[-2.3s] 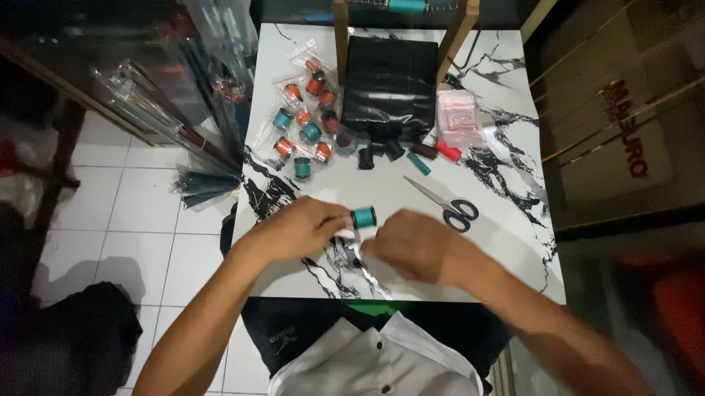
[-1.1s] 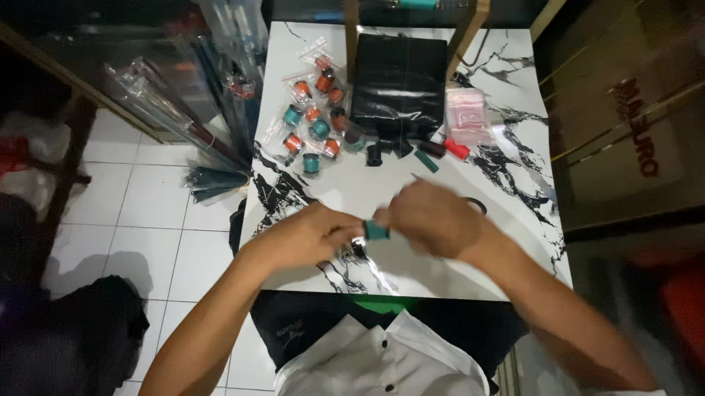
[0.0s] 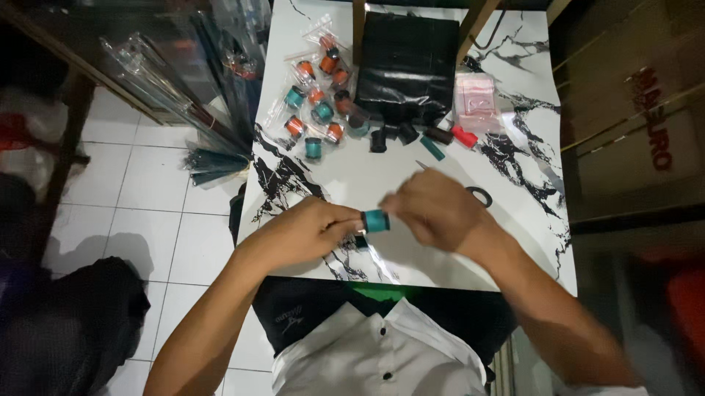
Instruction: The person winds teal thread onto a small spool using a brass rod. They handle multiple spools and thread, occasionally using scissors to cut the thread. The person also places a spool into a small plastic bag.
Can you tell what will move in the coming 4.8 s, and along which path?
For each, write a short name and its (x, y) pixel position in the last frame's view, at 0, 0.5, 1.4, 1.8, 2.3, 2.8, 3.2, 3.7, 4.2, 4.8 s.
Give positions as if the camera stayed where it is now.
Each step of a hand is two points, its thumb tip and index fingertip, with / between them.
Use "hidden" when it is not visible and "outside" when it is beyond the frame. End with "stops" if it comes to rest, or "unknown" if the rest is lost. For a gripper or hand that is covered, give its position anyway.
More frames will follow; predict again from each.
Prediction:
small spool of teal thread: (376, 221) (375, 218) (376, 213) (398, 247) (402, 244) (410, 237) (402, 228) (406, 220) (406, 221) (409, 208)
brass rod: (358, 223) (358, 219) hidden hidden hidden (385, 240) (385, 228) (385, 220) (383, 218) (377, 208)
left hand: (352, 226)/(367, 219) (353, 225)/(370, 217) (355, 218)/(367, 211) (376, 244)/(391, 246) (384, 248)/(392, 247) (396, 243)/(405, 240) (386, 234)/(391, 229) (397, 227)/(392, 220) (401, 226)/(395, 221) (406, 216)/(398, 215)
right hand: (394, 210)/(377, 208) (399, 226)/(397, 231) (381, 238)/(380, 247) (404, 203)/(400, 206) (412, 221)/(412, 221) (435, 234)/(420, 229) (420, 235)/(413, 225) (421, 231)/(415, 221) (417, 234)/(418, 214) (419, 215)/(417, 207)

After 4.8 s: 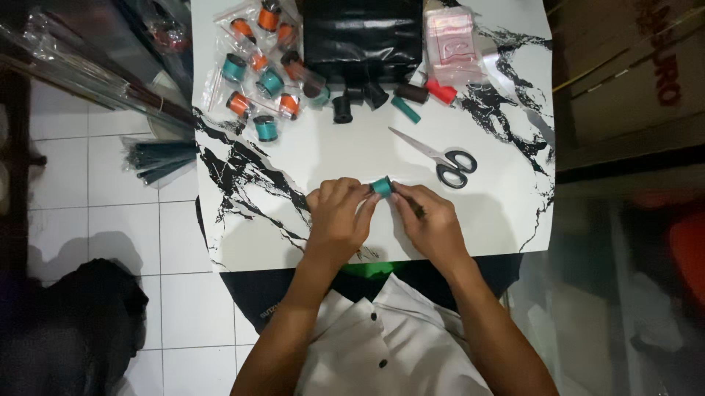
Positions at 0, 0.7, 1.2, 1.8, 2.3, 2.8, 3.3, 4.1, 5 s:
brass rod: (346, 191) (337, 178) (334, 176) (330, 185) stops
black-handled scissors: (439, 158) (439, 158) (439, 158) (439, 158) (439, 158) (439, 158) (445, 160) (437, 191) (432, 161)
left hand: (378, 197)/(371, 195) (377, 189)/(371, 181) (372, 186)/(372, 183) (366, 193)/(363, 194) (366, 196)/(363, 196) (367, 190)/(363, 195) (367, 193)/(359, 189) (362, 187)/(362, 181) (362, 187)/(362, 181)
right hand: (393, 195)/(390, 186) (392, 187)/(389, 165) (390, 186)/(389, 174) (385, 191)/(379, 176) (384, 168)/(380, 165) (381, 163)/(374, 158) (461, 177)/(466, 166) (455, 210)/(454, 198) (448, 176)/(451, 162)

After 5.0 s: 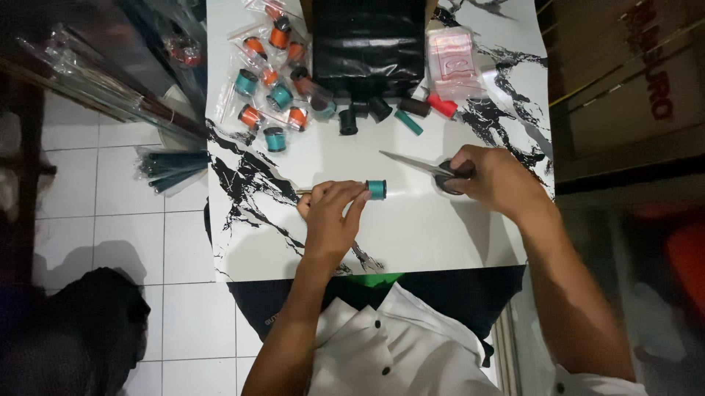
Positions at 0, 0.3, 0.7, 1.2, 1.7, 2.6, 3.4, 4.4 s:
small spool of teal thread: (376, 190) (376, 189) (374, 183) (376, 185) (379, 186) (388, 184) (395, 152) hidden
brass rod: (335, 191) (334, 191) (333, 190) (334, 191) (341, 189) (412, 191) (450, 158) (452, 142)
black-handled scissors: (434, 171) (424, 150) stops
left hand: (367, 194)/(366, 189) (367, 193)/(366, 189) (367, 191)/(368, 186) (369, 191)/(366, 185) (377, 198)/(372, 176) (385, 192)/(384, 173) (399, 161)/(387, 148) (455, 99)/(455, 92)
right hand: (449, 185)/(453, 172) (431, 172)/(429, 164) (377, 188)/(376, 174) (386, 172)/(384, 162) (390, 199)/(386, 175) (438, 203)/(424, 186) (459, 165)/(452, 160) (471, 105)/(468, 94)

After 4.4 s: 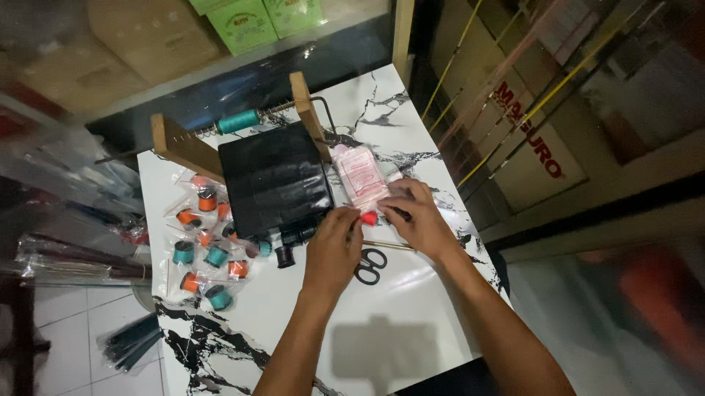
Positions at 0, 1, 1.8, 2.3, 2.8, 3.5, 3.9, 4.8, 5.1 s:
small clear plastic bag: hidden hidden (377, 205) (386, 199) (358, 227) (335, 318) (339, 323) (347, 314) (346, 311)
left hand: (360, 222)/(360, 213) (359, 215)/(363, 209) (367, 212)/(369, 205) (373, 211)/(372, 204) (348, 239)/(347, 228) (333, 312)/(338, 313) (338, 323)/(349, 320) (347, 317)/(350, 309) (348, 319)/(349, 309)
right hand: (385, 211)/(379, 204) (379, 209)/(379, 207) (383, 209)/(376, 204) (389, 198)/(389, 204) (360, 232)/(365, 226) (339, 341)/(337, 330) (351, 336)/(350, 323) (353, 320)/(351, 318) (356, 319)/(352, 316)

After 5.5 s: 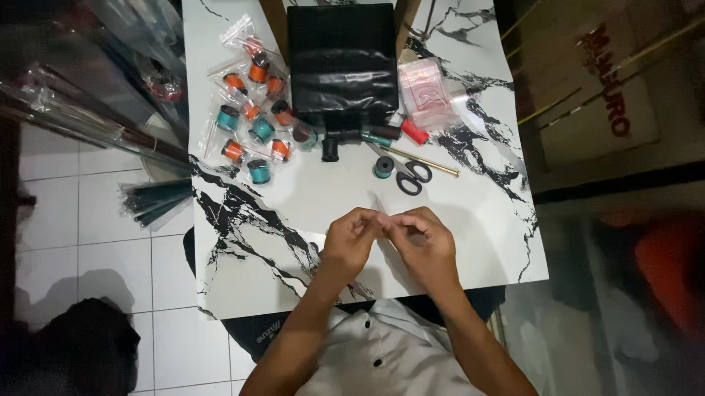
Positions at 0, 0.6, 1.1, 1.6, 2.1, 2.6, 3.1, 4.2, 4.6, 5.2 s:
small clear plastic bag: (380, 212) (376, 222) (374, 223) (380, 219) (373, 230) (361, 222) (359, 227) (364, 219) (365, 219) (361, 212)
left hand: (383, 221)/(388, 218) (372, 228)/(371, 243) (382, 234)/(387, 197) (377, 222)/(377, 228) (370, 236)/(372, 233) (355, 219)/(360, 190) (352, 206)/(380, 217) (362, 212)/(374, 191) (365, 210)/(376, 191) (347, 205)/(359, 189)
right hand: (386, 224)/(388, 221) (393, 236)/(387, 239) (392, 235)/(391, 232) (386, 221)/(389, 213) (393, 234)/(385, 223) (372, 251)/(378, 249) (363, 244)/(363, 241) (374, 224)/(373, 219) (375, 225)/(375, 225) (392, 196)/(391, 178)

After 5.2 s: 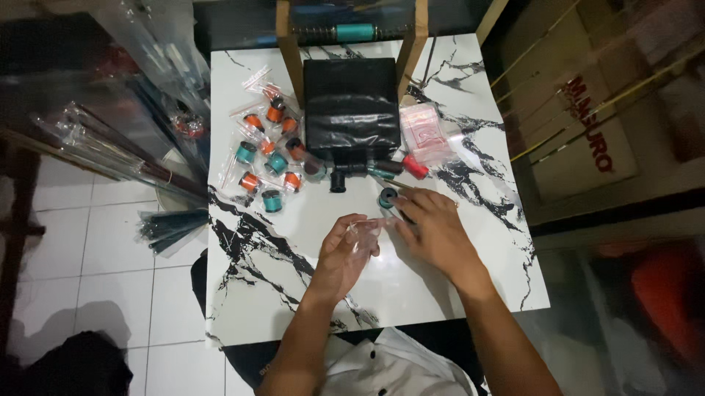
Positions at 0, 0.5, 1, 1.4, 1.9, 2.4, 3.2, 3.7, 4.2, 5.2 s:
small spool of teal thread: (388, 198) (381, 201) (369, 240) (364, 247) (371, 234) (369, 230) (358, 241) (357, 253) (361, 252) (370, 251)
small clear plastic bag: (366, 236) (357, 244) (363, 256) (363, 258) (365, 246) (368, 234) (364, 238) (360, 246) (361, 246) (366, 247)
left hand: (352, 229)/(363, 215) (341, 240)/(359, 220) (352, 246)/(367, 227) (349, 245)/(363, 222) (368, 249)/(369, 225) (361, 238)/(362, 218) (368, 243)/(355, 230) (360, 240)/(344, 242) (357, 238)/(360, 229) (364, 245)/(363, 241)
right hand: (394, 222)/(392, 206) (384, 210)/(387, 206) (376, 252)/(375, 241) (364, 268)/(363, 250) (372, 241)/(375, 236) (375, 246)/(380, 242) (378, 248)/(368, 246) (376, 248)/(366, 244) (380, 248)/(371, 236) (375, 246)/(368, 244)

